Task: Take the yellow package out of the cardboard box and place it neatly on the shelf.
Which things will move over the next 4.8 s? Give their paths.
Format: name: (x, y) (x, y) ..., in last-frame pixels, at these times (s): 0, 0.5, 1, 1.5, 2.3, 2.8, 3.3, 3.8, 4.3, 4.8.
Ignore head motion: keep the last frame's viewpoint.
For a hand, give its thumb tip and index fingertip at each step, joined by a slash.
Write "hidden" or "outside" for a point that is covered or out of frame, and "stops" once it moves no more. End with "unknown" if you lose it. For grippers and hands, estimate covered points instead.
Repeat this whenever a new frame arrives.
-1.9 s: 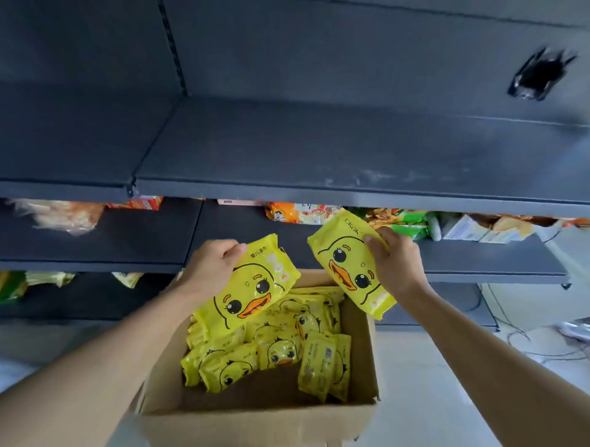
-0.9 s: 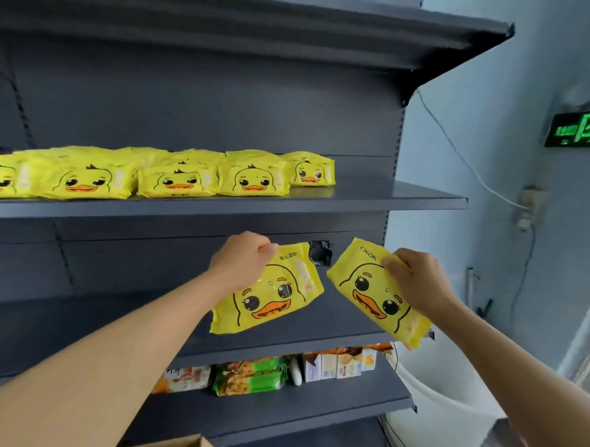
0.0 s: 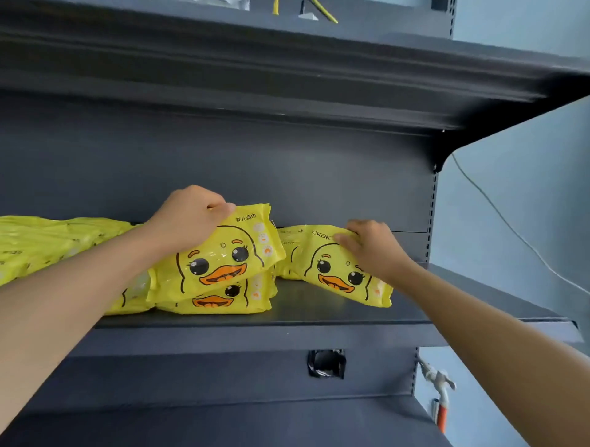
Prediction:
yellow duck wipes pack: (219, 255) (234, 242) (334, 233) (333, 272) hidden hidden hidden hidden hidden hidden
yellow duck wipes pack: (343, 269) (318, 257) (326, 269) hidden hidden hidden hidden hidden hidden hidden
left hand: (232, 198)/(205, 215) (237, 192)/(215, 212) (334, 194)/(316, 207) (339, 246)/(334, 251) (157, 303)/(158, 300) outside outside outside outside outside
right hand: (335, 231)/(351, 247) (303, 240)/(310, 236) (369, 225)/(369, 219) (378, 243)/(380, 236) (241, 281)/(242, 271) outside outside outside outside outside

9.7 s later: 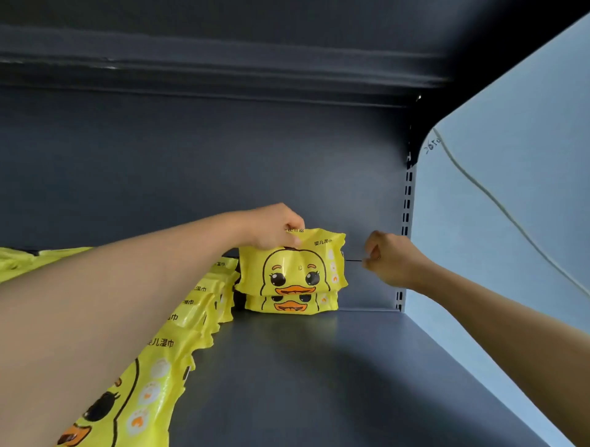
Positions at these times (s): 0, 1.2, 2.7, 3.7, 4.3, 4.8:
left hand: (302, 242)/(298, 246) outside unknown
right hand: (367, 260)/(370, 254) (1, 398)/(60, 343) unknown

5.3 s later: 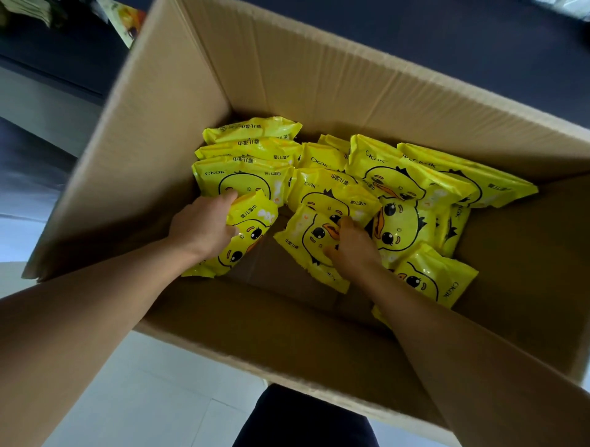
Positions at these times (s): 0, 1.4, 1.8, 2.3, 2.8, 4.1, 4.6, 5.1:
yellow duck wipes pack: (235, 235) (247, 231) (257, 195) hidden hidden hidden hidden hidden
yellow duck wipes pack: (315, 246) (312, 258) (383, 238) hidden hidden hidden hidden hidden
left hand: (239, 227)/(234, 191) (244, 220)/(239, 192) (256, 177)/(239, 149) unknown
right hand: (325, 246)/(338, 225) (317, 258)/(323, 239) (398, 228)/(416, 189) unknown

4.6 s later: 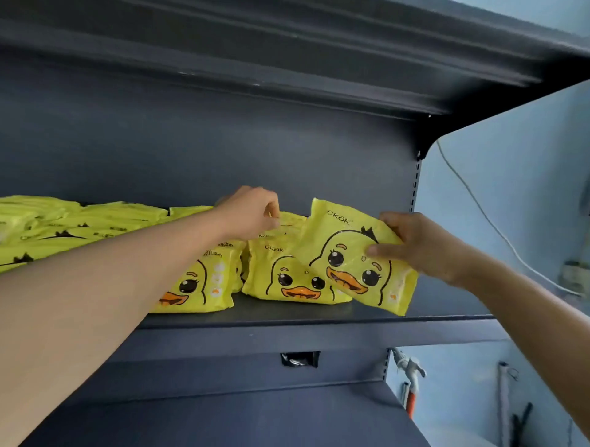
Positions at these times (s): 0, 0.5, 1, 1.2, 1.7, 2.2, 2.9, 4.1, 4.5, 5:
yellow duck wipes pack: (358, 257) (301, 272) (303, 280) stops
left hand: (281, 220)/(280, 217) (225, 216)/(235, 211) (207, 254)/(212, 238) (148, 305)/(155, 283) outside unknown
right hand: (363, 249)/(368, 244) (301, 266)/(298, 243) (305, 269)/(310, 229) (251, 294)/(253, 248) outside outside outside outside outside outside

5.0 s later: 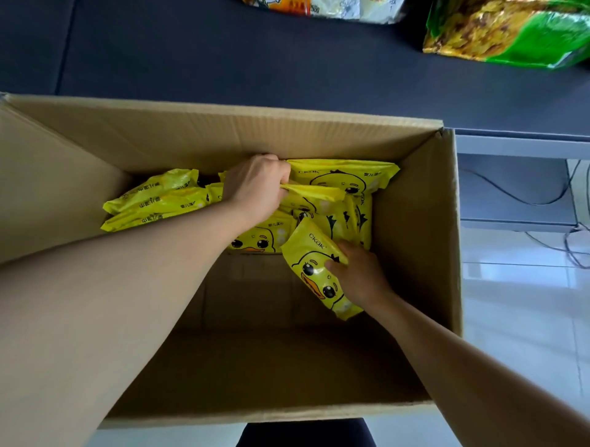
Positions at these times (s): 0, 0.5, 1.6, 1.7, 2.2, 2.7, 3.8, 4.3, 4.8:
yellow duck wipes pack: (323, 269) (330, 254) hidden hidden hidden hidden hidden hidden hidden
yellow duck wipes pack: (300, 196) (234, 179) hidden hidden hidden hidden hidden hidden hidden
left hand: (289, 187)/(285, 180) (213, 164)/(202, 160) unknown
right hand: (325, 258)/(328, 243) (337, 235)/(345, 227) unknown

